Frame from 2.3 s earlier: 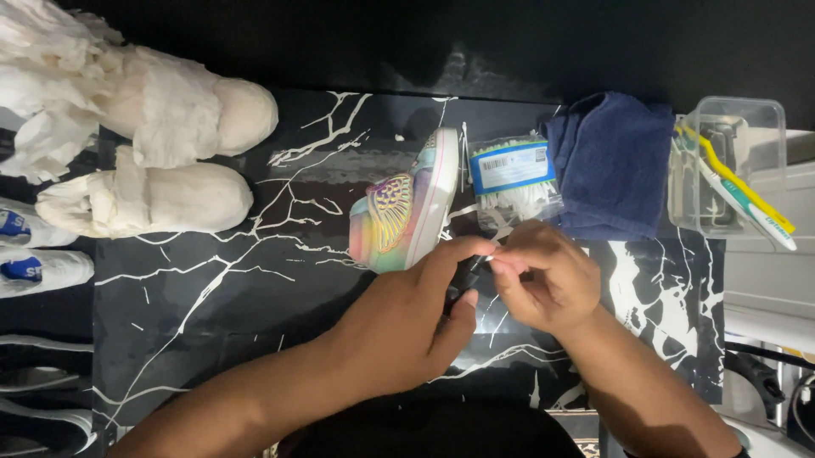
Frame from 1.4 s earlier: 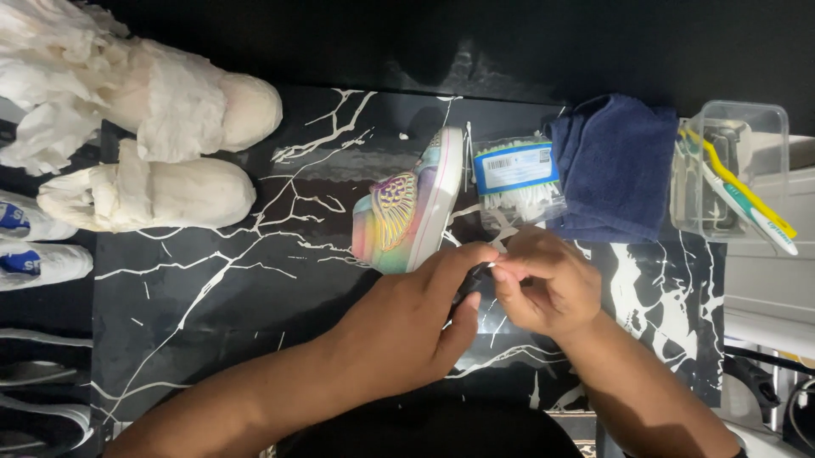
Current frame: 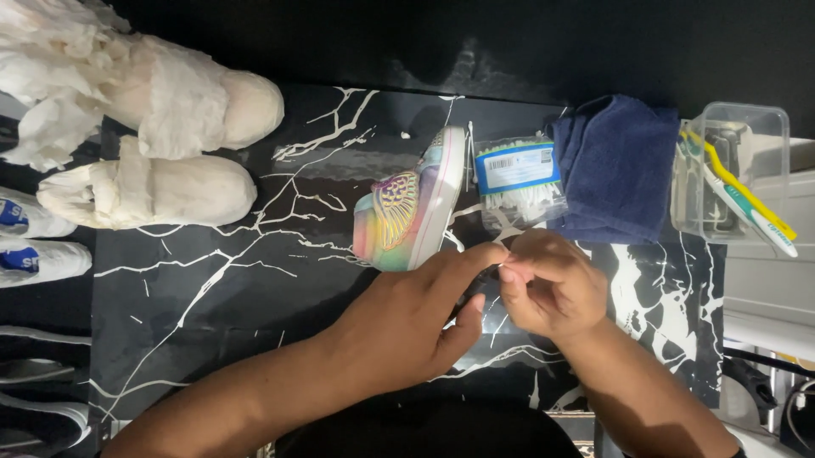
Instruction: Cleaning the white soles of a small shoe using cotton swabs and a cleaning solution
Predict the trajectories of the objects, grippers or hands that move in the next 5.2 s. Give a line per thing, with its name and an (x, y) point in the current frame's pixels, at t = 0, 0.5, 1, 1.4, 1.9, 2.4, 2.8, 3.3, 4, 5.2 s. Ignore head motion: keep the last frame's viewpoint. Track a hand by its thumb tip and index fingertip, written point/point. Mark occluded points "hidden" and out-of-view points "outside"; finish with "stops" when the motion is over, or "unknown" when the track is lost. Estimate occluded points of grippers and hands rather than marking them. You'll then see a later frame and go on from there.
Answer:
small pastel rainbow sneaker: (413, 210) (413, 210) (413, 210) (413, 210) (413, 210) (415, 215) (424, 202) (431, 203) (427, 214) (440, 233)
small black spray bottle: (474, 290) (484, 297) (310, 191) (333, 164) (343, 159) stops
white cotton swab: (504, 265) (504, 255) (503, 246) (467, 250) (478, 243) (480, 241) (485, 240) (460, 273) (456, 287) (466, 305)
left hand: (479, 304)/(498, 253) (483, 314)/(518, 271) (308, 177)/(335, 187) (324, 151)/(342, 137) (467, 300)/(445, 271) (398, 319)/(435, 259) (434, 330)/(436, 272) (435, 303)/(472, 195) (450, 256)/(452, 237) (460, 270)/(485, 241)
right hand: (503, 268)/(510, 262) (510, 267)/(520, 259) (506, 249)/(510, 240) (471, 250)/(470, 248) (481, 243)/(482, 241) (478, 241)/(475, 234) (477, 242)/(477, 238) (455, 272)/(457, 270) (455, 291)/(461, 283) (472, 302)/(475, 304)

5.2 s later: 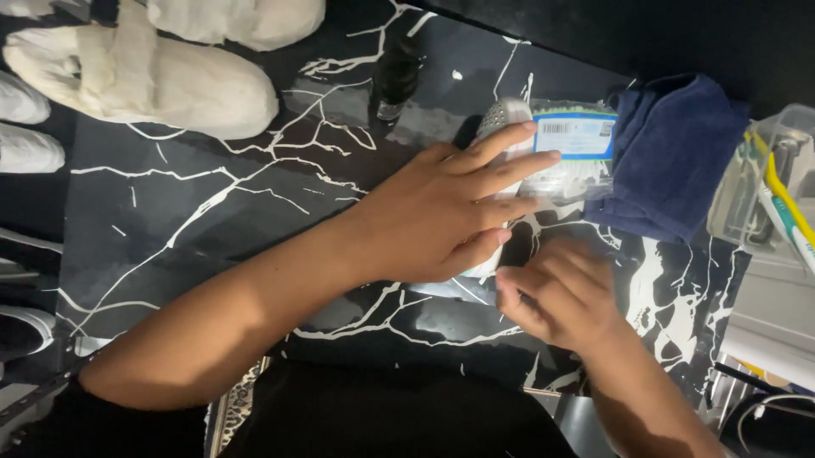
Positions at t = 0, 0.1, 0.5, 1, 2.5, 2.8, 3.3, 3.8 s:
small pastel rainbow sneaker: (481, 191) (484, 190) (484, 189) (478, 188) (481, 188) (484, 188) (480, 203) (477, 209)
white cotton swab: (498, 274) hidden hidden hidden (523, 231) (529, 220) (515, 237) (496, 240)
left hand: (508, 234)/(536, 207) (510, 235)/(532, 211) (507, 241)/(531, 209) (504, 238)/(528, 206) (495, 236)/(518, 212) (505, 217)/(488, 110) (495, 223)/(515, 135) (493, 221)/(518, 139)
right hand: (504, 271)/(509, 274) (500, 279)/(508, 279) (491, 286)/(508, 290) (503, 267)/(522, 275) (525, 234)/(534, 229) (530, 223)/(531, 219) (515, 242)/(524, 232) (494, 245)/(498, 239)

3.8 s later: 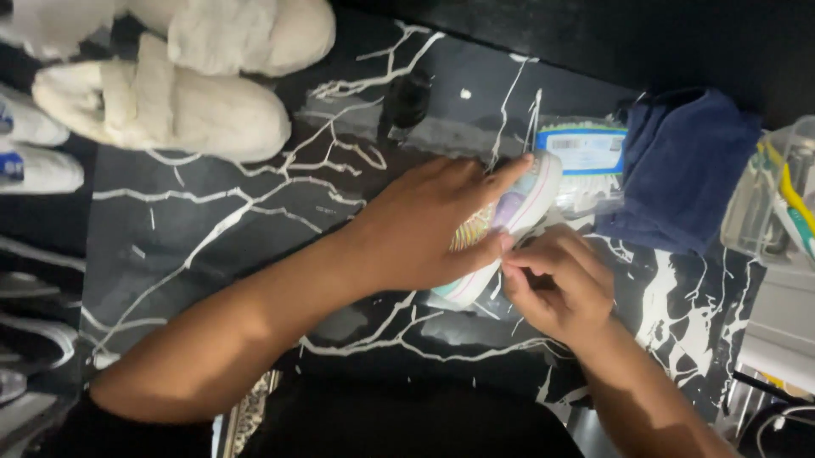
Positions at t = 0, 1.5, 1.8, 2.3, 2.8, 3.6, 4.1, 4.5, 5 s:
small pastel rainbow sneaker: (489, 229) (492, 227) (491, 227) (492, 227) (492, 226) (478, 217) stops
small black spray bottle: (405, 104) (405, 104) (405, 104) (405, 104) (405, 104) (405, 104) (481, 205) (528, 294) (535, 310)
white cotton swab: (508, 258) (499, 273) hidden hidden hidden (587, 232) (601, 247) (597, 287) (584, 289)
left hand: (505, 239)/(528, 157) (506, 241)/(527, 157) (507, 241)/(528, 156) (507, 242)/(529, 159) (508, 241)/(530, 155) (467, 165)/(420, 108) (528, 223)/(532, 95) (563, 319)/(598, 244) (565, 323)/(604, 270)
right hand: (507, 263)/(511, 257) (511, 287)/(501, 276) (506, 281)/(500, 279) (503, 282)/(498, 285) (508, 275)/(506, 273) (575, 230)/(578, 223) (606, 249)/(598, 245) (595, 286)/(606, 280) (580, 289)/(597, 282)

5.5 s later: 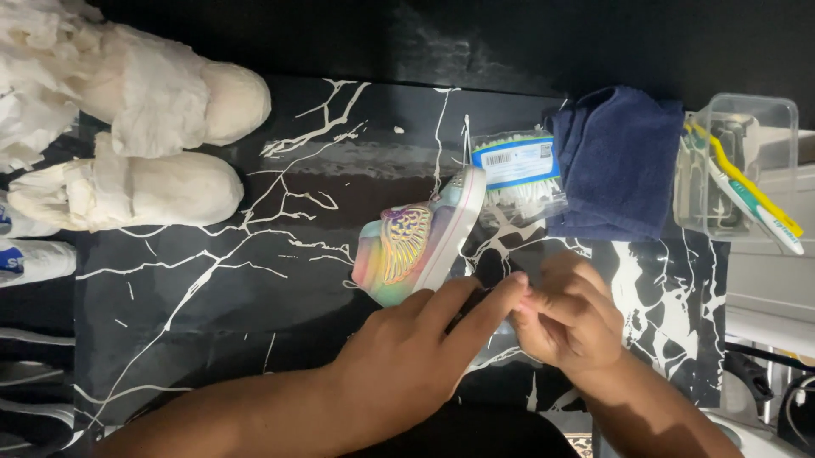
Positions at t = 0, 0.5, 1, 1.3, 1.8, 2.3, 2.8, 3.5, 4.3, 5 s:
small pastel rainbow sneaker: (418, 242) (418, 242) (418, 242) (418, 242) (431, 249) (433, 252) (432, 250) (431, 232) stops
small black spray bottle: (466, 313) (398, 237) (327, 158) (327, 168) stops
white cotton swab: (517, 299) (513, 301) (467, 273) (479, 271) (448, 293) (441, 312) (443, 292) (443, 306) (441, 298) (448, 282)
left hand: (469, 316)/(515, 283) (491, 317)/(511, 261) (336, 155)/(329, 128) (427, 237)/(433, 221) (444, 249)/(476, 212) (446, 251)/(477, 215) (445, 248)/(474, 211) (443, 231)/(459, 194) stops
right hand: (513, 291)/(525, 293) (511, 292)/(522, 290) (470, 273)/(468, 268) (476, 272)/(474, 268) (456, 291)/(449, 288) (451, 309)/(442, 312) (454, 291)/(448, 285) (447, 307)/(446, 302) (450, 296)/(446, 292) (457, 298)/(455, 301)

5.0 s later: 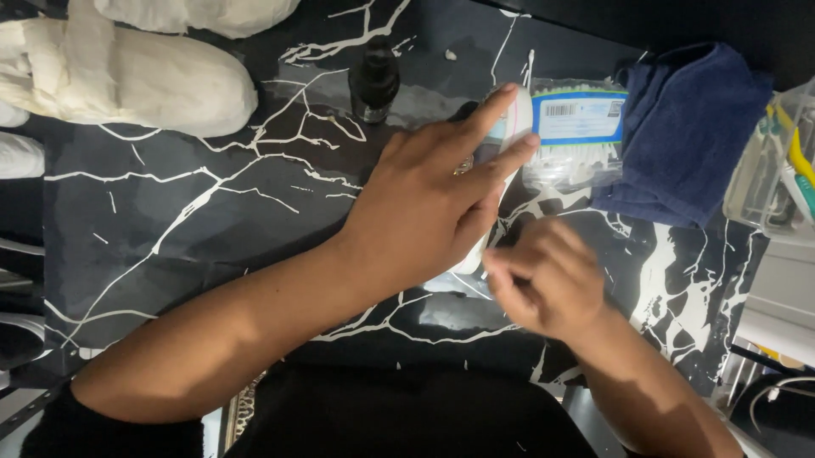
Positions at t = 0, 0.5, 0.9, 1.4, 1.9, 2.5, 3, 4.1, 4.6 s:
small pastel rainbow sneaker: (480, 182) (480, 183) (485, 185) (489, 189) (487, 190) (483, 187) (485, 190) (488, 203) (489, 202)
white cotton swab: (489, 241) (497, 229) hidden hidden hidden hidden (486, 269) (508, 228) hidden
left hand: (495, 185)/(532, 143) (496, 187)/(533, 148) (498, 190)/(536, 155) (504, 197)/(542, 159) (502, 194)/(539, 160) (498, 193)/(537, 154) (499, 197)/(539, 162) (504, 213)/(547, 177) (499, 212)/(547, 177)
right hand: (493, 260)/(491, 263) (498, 240)/(499, 247) (503, 232)/(501, 226) (510, 228)/(508, 220) (493, 256)/(496, 256) (520, 249)/(517, 257) (488, 271)/(489, 259) (511, 234)/(514, 224) (508, 252)/(504, 252)

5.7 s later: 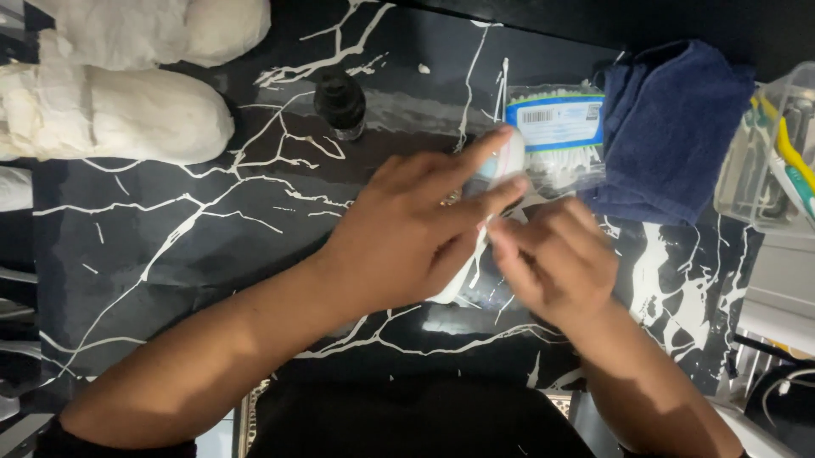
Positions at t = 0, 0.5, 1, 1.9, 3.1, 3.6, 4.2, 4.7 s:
small pastel rainbow sneaker: (467, 215) (463, 213) (464, 216) (462, 213) (466, 219) (465, 233) (434, 244) (434, 244)
white cotton swab: hidden (517, 216) (486, 237) (480, 252) (529, 207) (602, 198) stops
left hand: (482, 226)/(522, 187) (473, 222)/(516, 182) (478, 225)/(520, 188) (470, 222)/(514, 184) (477, 221)/(516, 168) (477, 223)/(495, 197) (419, 158)/(346, 103) (385, 119)/(340, 7)
right hand: (494, 230)/(503, 234) (527, 221)/(525, 223) (491, 250)/(489, 240) (485, 255)/(480, 253) (540, 213)/(535, 217) (595, 196)/(596, 190) (589, 195)/(589, 192) (588, 198)/(588, 195)

